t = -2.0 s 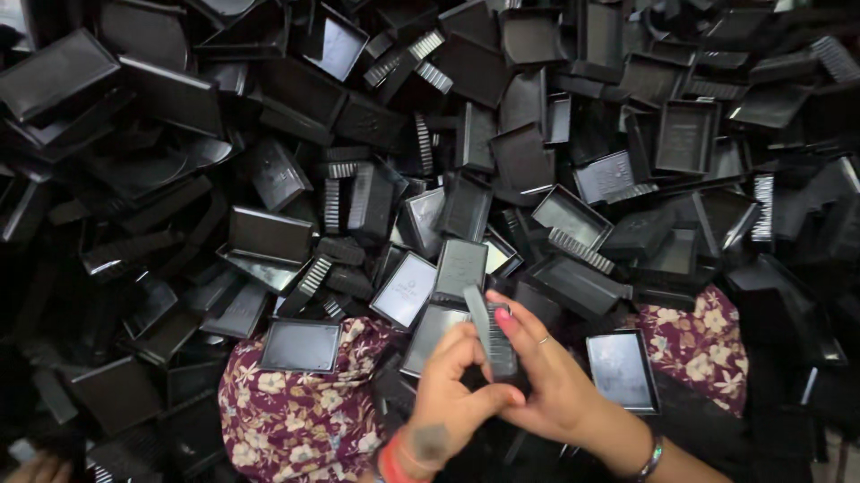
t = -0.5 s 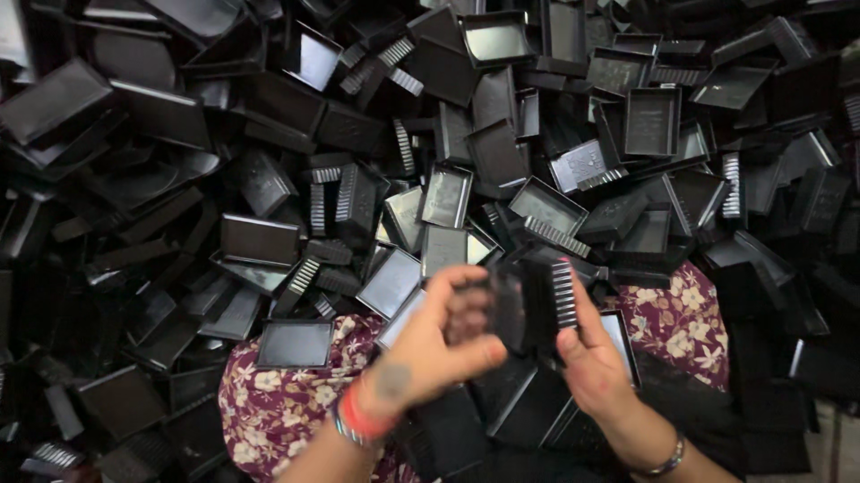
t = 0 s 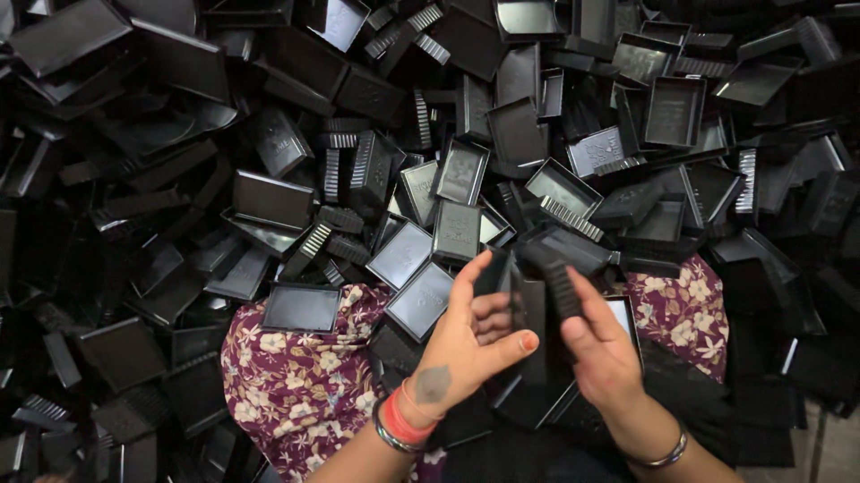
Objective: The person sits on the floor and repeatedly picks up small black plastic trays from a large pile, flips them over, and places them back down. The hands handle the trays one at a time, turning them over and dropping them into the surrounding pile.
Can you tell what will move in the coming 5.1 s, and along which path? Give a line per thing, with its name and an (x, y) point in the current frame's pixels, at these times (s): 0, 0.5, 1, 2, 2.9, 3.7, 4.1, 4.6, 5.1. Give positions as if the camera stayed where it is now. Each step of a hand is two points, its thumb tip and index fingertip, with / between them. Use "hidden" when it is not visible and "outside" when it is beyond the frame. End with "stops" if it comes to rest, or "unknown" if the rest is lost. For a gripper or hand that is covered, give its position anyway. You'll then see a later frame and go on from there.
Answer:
black ribbed plastic case: (540, 295) (521, 307) (477, 372) (465, 414) (465, 414) (465, 414) (465, 414) hidden hidden
black ribbed plastic case: (571, 251) (571, 251) (571, 251) (536, 218) (505, 288) (501, 295) (498, 291) (466, 407) (457, 424)
flat black plastic lid: (273, 200) (273, 200) (273, 200) (273, 200) (273, 200) (273, 200) (273, 200) (273, 200) (279, 183)
left hand: (528, 342)/(483, 258) (529, 314)/(484, 249) (454, 351)/(442, 318) (437, 271)/(390, 243) (504, 315)/(468, 238) (501, 315)/(461, 235) (502, 331)/(462, 245) (458, 322)/(443, 311) (287, 186)/(257, 129)
right hand: (569, 322)/(563, 271) (537, 337)/(554, 278) (541, 369)/(523, 334) (547, 217)/(556, 176) (532, 308)/(527, 249) (540, 324)/(534, 262) (516, 339)/(519, 270) (552, 343)/(536, 325) (523, 221)/(497, 195)

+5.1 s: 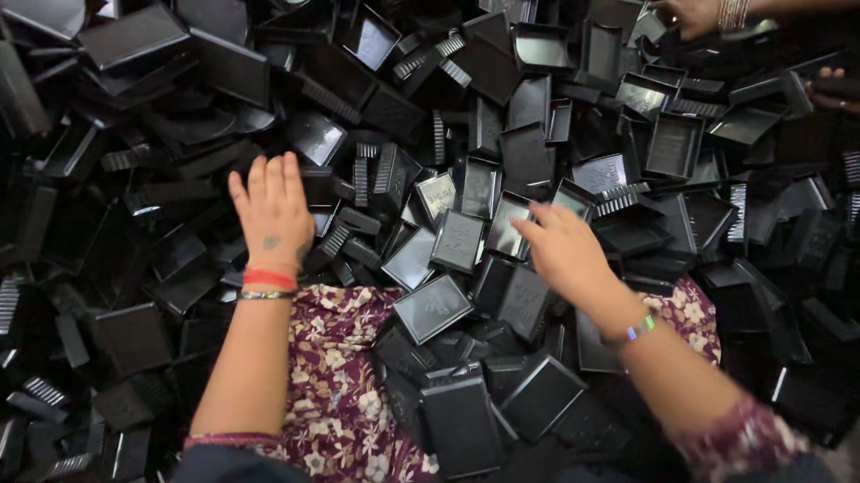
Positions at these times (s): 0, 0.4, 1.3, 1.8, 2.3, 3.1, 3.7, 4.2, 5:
flat black plastic lid: (304, 185) (417, 274) (484, 317) (462, 380) (462, 380) (462, 380) hidden hidden hidden
small black plastic tray: (511, 224) (508, 222) (505, 309) (462, 380) (462, 380) (462, 380) hidden hidden hidden
small black plastic tray: (480, 188) (480, 188) (480, 188) (480, 188) (497, 168) (523, 295) (510, 319) (500, 306) (449, 293)
small black plastic tray: hidden hidden hidden hidden hidden (488, 178) (488, 178) (488, 178) (507, 174)
left hand: (308, 189)/(288, 135) (379, 261)/(407, 217) (496, 320)/(463, 252) (473, 263)/(456, 232) (491, 176)/(482, 177) (465, 290)/(486, 258) (519, 362)/(502, 273) (492, 311)/(480, 263) (483, 177)/(473, 179)
right hand: (529, 236)/(506, 211) (521, 234)/(525, 213) (509, 360)/(524, 294) (573, 350)/(538, 310) (528, 338)/(564, 276) (566, 320)/(560, 266) (547, 362)/(539, 309) (526, 355)/(530, 296) (563, 317)/(561, 272)

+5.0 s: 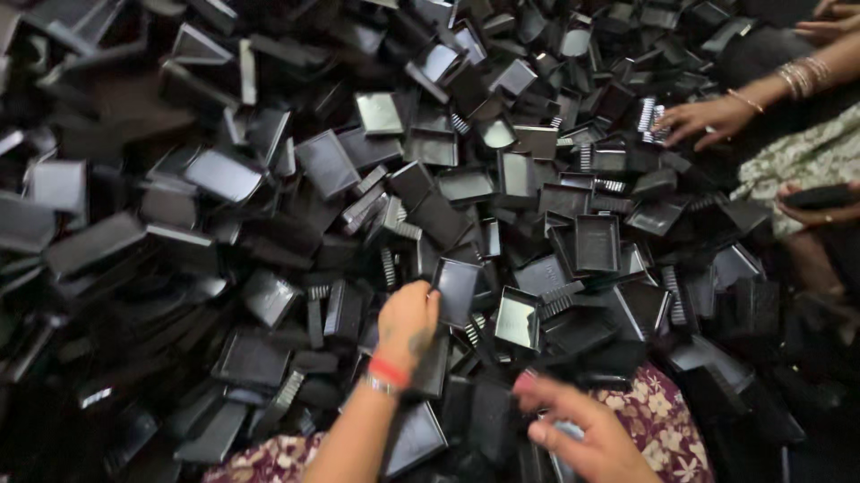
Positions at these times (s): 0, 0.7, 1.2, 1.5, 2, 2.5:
small black plastic tray: (456, 290) (409, 270) (395, 298) (385, 317) (435, 426) (431, 416)
flat black plastic lid: (567, 436) (570, 427) (571, 422) (570, 405) (558, 373) (574, 361)
left hand: (439, 291)/(431, 294) (399, 289)/(389, 262) (392, 298)/(388, 265) (397, 306)/(379, 276) (458, 446)/(432, 374) (456, 441)/(421, 375)
right hand: (533, 432)/(525, 380) (546, 404)/(535, 375) (565, 418)/(546, 365) (554, 429)/(570, 349) (551, 393)/(567, 331) (566, 393)/(587, 328)

